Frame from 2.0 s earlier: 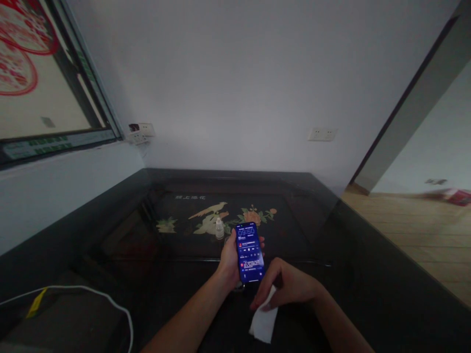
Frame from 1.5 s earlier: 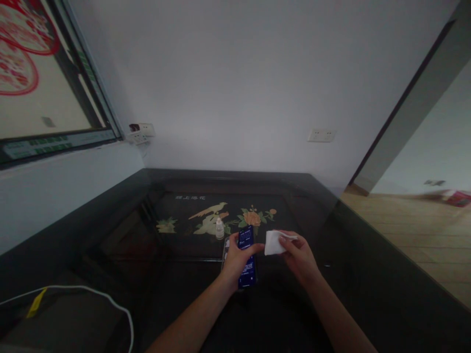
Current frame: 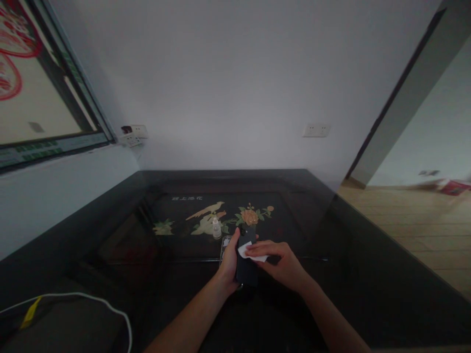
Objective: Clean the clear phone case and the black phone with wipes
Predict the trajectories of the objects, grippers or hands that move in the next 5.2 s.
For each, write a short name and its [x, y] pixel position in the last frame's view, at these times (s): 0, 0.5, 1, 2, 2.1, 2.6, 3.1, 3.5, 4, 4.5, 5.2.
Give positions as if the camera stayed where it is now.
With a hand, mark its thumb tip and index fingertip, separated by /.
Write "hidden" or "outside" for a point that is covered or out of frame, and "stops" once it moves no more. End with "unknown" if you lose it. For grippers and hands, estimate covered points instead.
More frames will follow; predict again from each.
white wipe: [252, 253] [260, 282] [276, 225] [264, 240] [272, 229] [260, 241] [269, 310] [282, 239] [266, 270] [254, 300] [262, 278]
left hand: [240, 229]/[258, 236] [240, 230]/[259, 239] [249, 234]/[268, 244] [245, 230]/[259, 238] [245, 230]/[258, 237] [248, 231]/[258, 237] [240, 227]/[248, 237] [243, 230]/[251, 239] [242, 230]/[254, 238] [241, 230]/[250, 242] [244, 230]/[250, 241]
right hand: [254, 261]/[248, 254] [260, 276]/[257, 270] [277, 228]/[276, 222] [268, 239]/[267, 236] [274, 229]/[275, 225] [262, 243]/[259, 240] [269, 299]/[268, 290] [281, 244]/[281, 240] [272, 289]/[261, 279] [268, 305]/[259, 301] [271, 298]/[257, 293]

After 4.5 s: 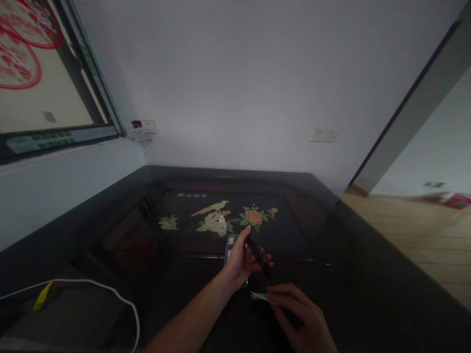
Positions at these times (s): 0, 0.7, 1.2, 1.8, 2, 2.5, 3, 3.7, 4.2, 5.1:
black phone: [258, 257] [259, 257] [260, 259] [261, 263] stops
white wipe: [263, 297] [282, 276] [271, 313] [296, 265] [290, 265] [290, 269] stops
left hand: [248, 229]/[257, 241] [251, 229]/[257, 240] [249, 230]/[257, 240] [252, 231]/[259, 242] [254, 232]/[260, 242] [258, 233]/[261, 244] [267, 241]/[260, 241] [265, 252]/[257, 234] [262, 253]/[256, 239] [265, 259]/[254, 237]
right hand: [275, 304]/[266, 300] [279, 297]/[266, 291] [279, 321]/[268, 323] [299, 278]/[293, 266] [291, 278]/[286, 267] [286, 280]/[281, 273] [273, 270]/[264, 264] [270, 262]/[270, 265] [269, 263]/[269, 260] [266, 264]/[267, 238]

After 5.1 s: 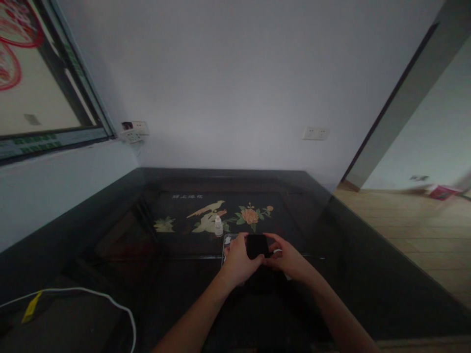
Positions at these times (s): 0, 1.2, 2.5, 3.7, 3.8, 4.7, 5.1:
black phone: [259, 264] [259, 263] [257, 261] [252, 251] [251, 249] [254, 258] [253, 264]
clear patterned phone case: [227, 250] [234, 260] [251, 267] [252, 253] [251, 251] [254, 259] [253, 264]
left hand: [262, 257]/[250, 236] [227, 245]/[221, 242] [252, 245]/[250, 248] [249, 234]/[253, 236] [248, 233]/[252, 234] [242, 227]/[244, 239] [253, 234]/[253, 234]
right hand: [262, 261]/[263, 236] [263, 263]/[261, 237] [262, 257]/[261, 235] [268, 236]/[267, 237] [269, 234]/[266, 236] [260, 257]/[252, 258] [259, 263]/[250, 264]

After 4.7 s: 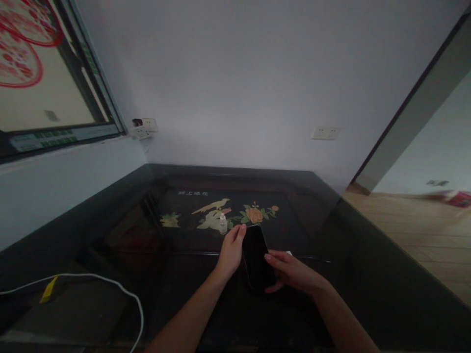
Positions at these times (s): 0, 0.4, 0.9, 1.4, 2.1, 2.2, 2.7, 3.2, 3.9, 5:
black phone: [258, 257] [257, 262] [257, 263] [257, 257] [256, 249] [256, 247] [262, 241] [262, 241] [256, 261] [256, 266]
clear patterned phone case: [258, 258] [257, 263] [257, 264] [257, 258] [255, 250] [256, 248] [262, 242] [262, 242] [256, 262] [256, 267]
left hand: [247, 225]/[248, 237] [258, 233]/[257, 233] [258, 233]/[258, 233] [256, 231]/[254, 230] [253, 231]/[251, 228] [254, 231]/[252, 230] [262, 260]/[256, 261] [261, 257]/[254, 258] [244, 232]/[248, 234] [251, 237]/[249, 238]
right hand: [264, 257]/[255, 257] [263, 262]/[253, 263] [266, 272]/[253, 265] [269, 273]/[254, 261] [264, 274]/[254, 256] [265, 271]/[254, 253] [267, 261]/[259, 248] [269, 263]/[258, 248] [263, 265]/[254, 264] [268, 243]/[263, 243]

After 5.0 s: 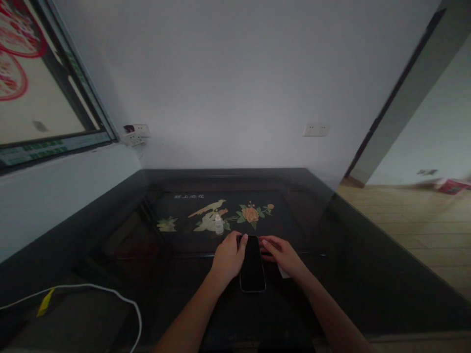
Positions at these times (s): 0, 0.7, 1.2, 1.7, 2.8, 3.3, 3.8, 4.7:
white wipe: [284, 273] [284, 273] [284, 273] [284, 273] [284, 273] [289, 261] [281, 256] [277, 257]
left hand: [247, 236]/[245, 237] [246, 242]/[244, 236] [246, 242]/[244, 237] [246, 243]/[244, 236] [247, 239]/[248, 233] [252, 241]/[256, 241] [250, 239]/[253, 239] [245, 240]/[248, 239]
right hand: [263, 241]/[258, 241] [261, 242]/[260, 244] [261, 241]/[261, 245] [261, 242]/[260, 245] [280, 233]/[280, 234] [279, 246]/[282, 241] [274, 240]/[274, 239] [261, 222]/[260, 226]

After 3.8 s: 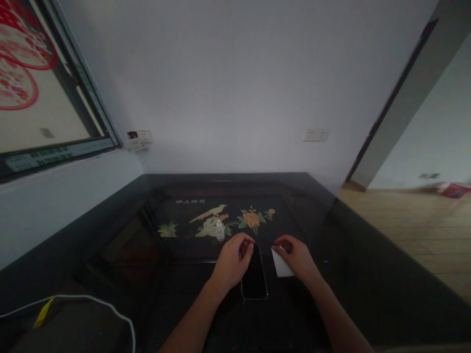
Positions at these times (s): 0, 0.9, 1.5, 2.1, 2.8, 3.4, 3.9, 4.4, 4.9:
black phone: [254, 272] [254, 272] [254, 272] [254, 271] [249, 257] [261, 242] [261, 244] [267, 241] [269, 240]
clear patterned phone case: [254, 273] [254, 273] [254, 273] [254, 271] [249, 258] [261, 243] [261, 245] [266, 242] [268, 241]
left hand: [252, 245]/[255, 245] [247, 246]/[249, 245] [257, 252]/[240, 244] [264, 262]/[245, 243] [257, 248]/[242, 229] [252, 240]/[253, 250] [251, 240]/[253, 250] [258, 247]/[262, 242] [261, 249]/[263, 233]
right hand: [275, 246]/[275, 245] [262, 228]/[261, 232] [264, 230]/[263, 236] [263, 232]/[260, 235] [257, 236]/[255, 249] [264, 225]/[260, 235] [263, 227]/[260, 238] [267, 224]/[263, 236] [269, 223]/[263, 234]

